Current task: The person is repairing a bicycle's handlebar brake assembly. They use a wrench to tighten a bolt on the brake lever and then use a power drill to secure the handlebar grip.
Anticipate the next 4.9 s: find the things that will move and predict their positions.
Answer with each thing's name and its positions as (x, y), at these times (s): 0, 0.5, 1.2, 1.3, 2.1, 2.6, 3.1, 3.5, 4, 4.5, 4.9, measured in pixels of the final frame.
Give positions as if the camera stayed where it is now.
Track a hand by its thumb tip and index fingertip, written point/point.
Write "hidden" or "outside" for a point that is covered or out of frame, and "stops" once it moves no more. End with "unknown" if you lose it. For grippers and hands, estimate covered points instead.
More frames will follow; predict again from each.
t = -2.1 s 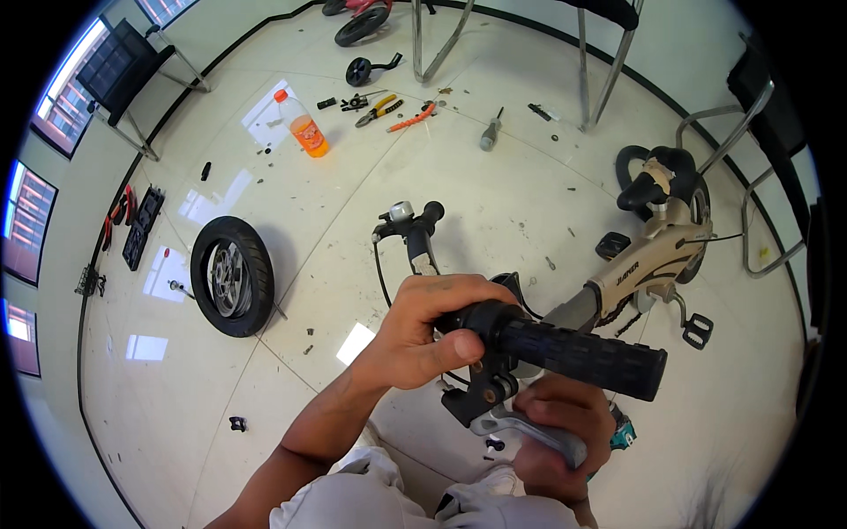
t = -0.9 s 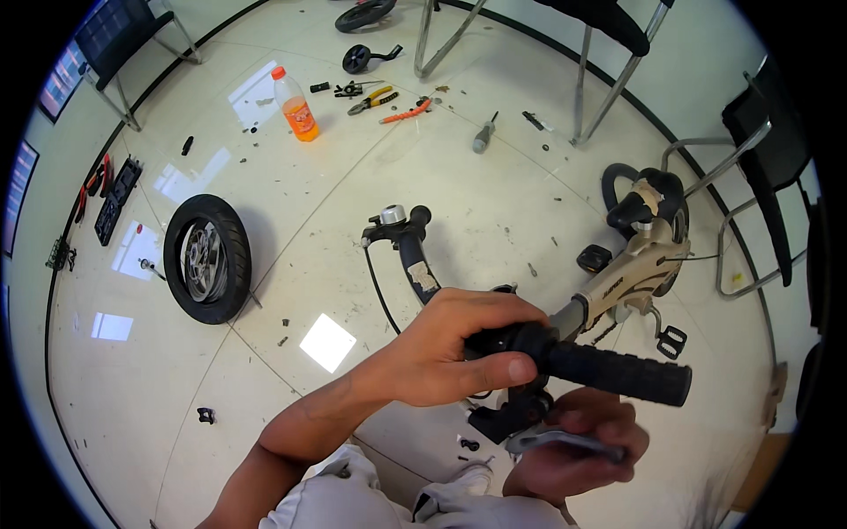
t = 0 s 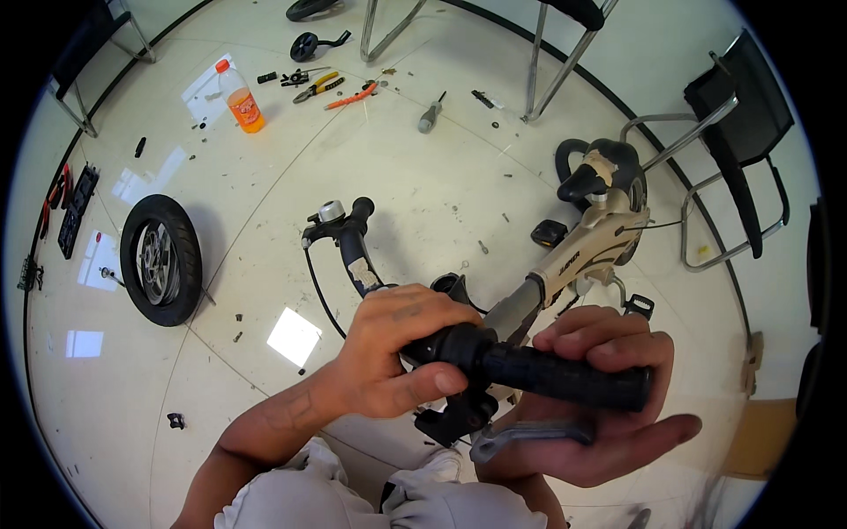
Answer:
beige children's bicycle with black handlebar: (523, 302) (534, 310) (595, 305) (590, 298) (583, 265) (568, 267) (559, 259) (558, 258) (560, 260) (552, 263) (562, 263)
teal cordless drill: (572, 415) (572, 415) (572, 415) (574, 414) (588, 408) (737, 288) (728, 262) (735, 266) (736, 257) (720, 190) (736, 188)
silver brake lever: (529, 434) (532, 419) (602, 337) (596, 324) (616, 267) (617, 255) (613, 250) (621, 250) (621, 253) (618, 264) (623, 273)
left hand: (459, 394)/(464, 328) (465, 386)/(470, 318) (513, 364)/(519, 253) (498, 334)/(511, 247) (547, 260)/(543, 190) (548, 270)/(546, 204) (558, 280)/(558, 211) (556, 280)/(557, 209) (557, 278)/(558, 209) stops
right hand: (706, 434)/(605, 359) (712, 408)/(595, 354) (703, 302)/(636, 234) (688, 321)/(649, 273) (557, 431)/(565, 423) (672, 345)/(693, 321) (690, 336)/(713, 307) (699, 344)/(720, 314) (708, 338)/(732, 306) (730, 265)/(735, 198) (697, 273)/(735, 243)

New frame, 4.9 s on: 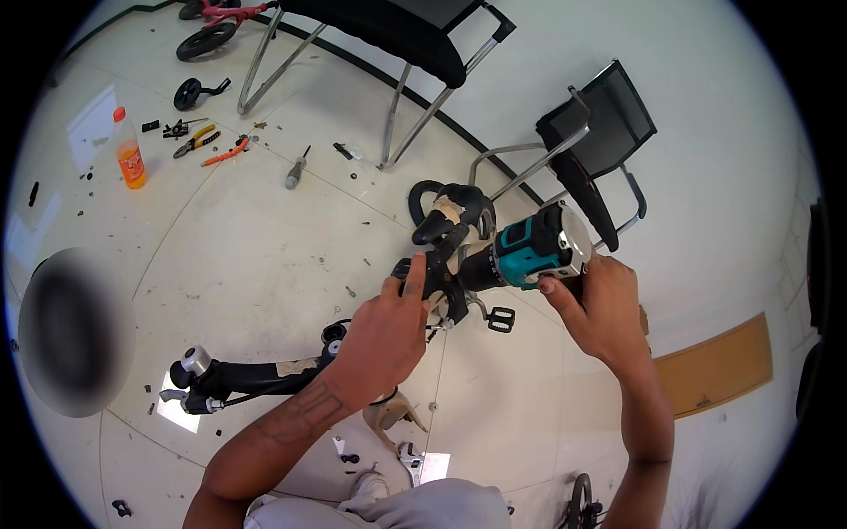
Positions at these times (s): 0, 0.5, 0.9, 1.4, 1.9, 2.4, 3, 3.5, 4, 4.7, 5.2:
right hand: (531, 292)/(568, 261) (536, 297)/(544, 251) (536, 290)/(571, 218) (545, 276)/(587, 226) (552, 280)/(590, 225) (548, 275)/(588, 220) (552, 280)/(589, 223) (556, 277)/(593, 221) (555, 280)/(594, 222) (552, 273)/(585, 212) (560, 270)/(585, 204)

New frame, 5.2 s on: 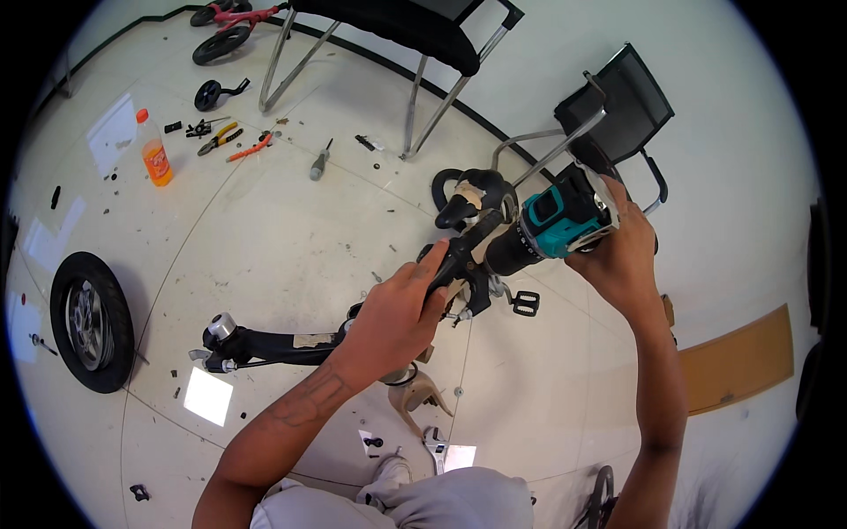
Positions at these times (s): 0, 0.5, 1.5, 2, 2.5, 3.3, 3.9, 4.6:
beige children's bicycle with black handlebar: (447, 288) (441, 294) (449, 323) (443, 328) (443, 326) (452, 322) (414, 321) (418, 321)
teal cordless drill: (561, 220) (581, 272) (489, 449) (499, 442) stops
silver brake lever: (498, 284) (499, 285) (266, 432) (300, 441) (279, 448) (239, 440) (250, 454) (329, 431)
left hand: (443, 292)/(441, 238) (439, 305)/(437, 248) (210, 368)/(243, 337) (265, 425)/(233, 355) (234, 431)/(224, 411) (156, 406)/(153, 378) (294, 427)/(291, 419) (305, 378)/(300, 342)
right hand: (577, 245)/(597, 177) (568, 306)/(594, 258) (483, 450)/(502, 451) (327, 456)/(332, 434) (291, 434)/(297, 415) (272, 442)/(279, 421) (277, 440)/(284, 415) (389, 389)/(409, 364)

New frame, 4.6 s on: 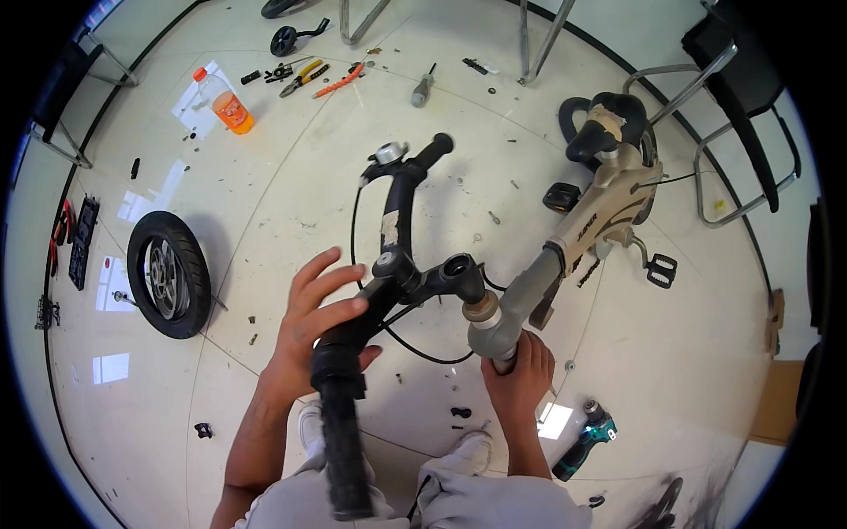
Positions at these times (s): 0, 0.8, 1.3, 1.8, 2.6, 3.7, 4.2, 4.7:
beige children's bicycle with black handlebar: (536, 280) (604, 250) (657, 261) (545, 243) (577, 246) (549, 249) stops
silver brake lever: (324, 473) hidden (747, 307) (673, 223) (588, 367) (540, 408) (562, 381) (568, 372)
left hand: (374, 346)/(361, 306) (638, 195)/(624, 141) (605, 190)/(594, 128) (509, 188)/(506, 142) (460, 279)/(453, 234) (456, 389)/(455, 344) (468, 385)/(459, 342) (458, 376)/(457, 341)
right hand: (489, 357)/(518, 332) (568, 343)/(577, 327) (617, 359)/(626, 340) (498, 324)/(514, 312) (525, 341)/(557, 295) (516, 434)/(566, 418) (569, 377)/(584, 353) (591, 359)/(576, 347)

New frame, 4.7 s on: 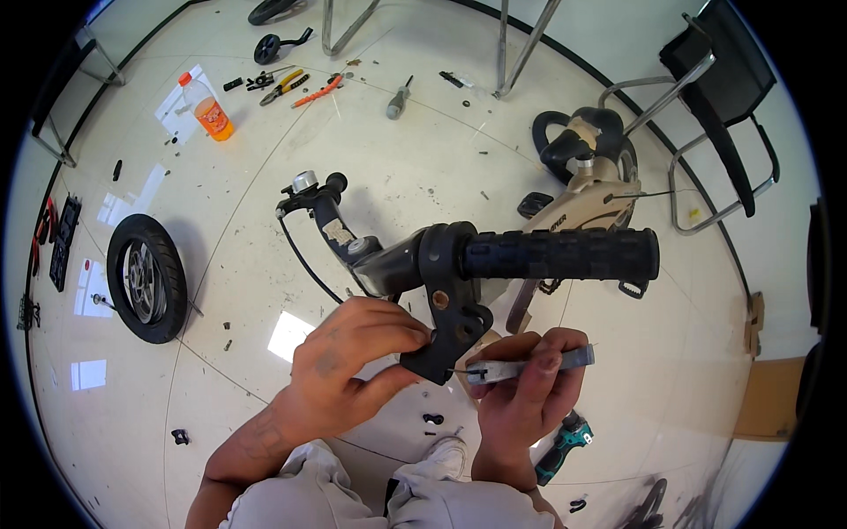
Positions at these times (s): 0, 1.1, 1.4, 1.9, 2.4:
silver brake lever: (527, 366) (504, 365) (537, 369) (581, 370) (624, 313)
left hand: (422, 375)/(417, 338) (400, 347)/(397, 338) (400, 334)/(407, 313) (437, 341)/(447, 314) (464, 306)/(484, 275)
right hand: (551, 355)/(539, 346) (553, 318)/(515, 320) (583, 348)/(563, 330) (593, 391)/(620, 348) (646, 344)/(647, 298)

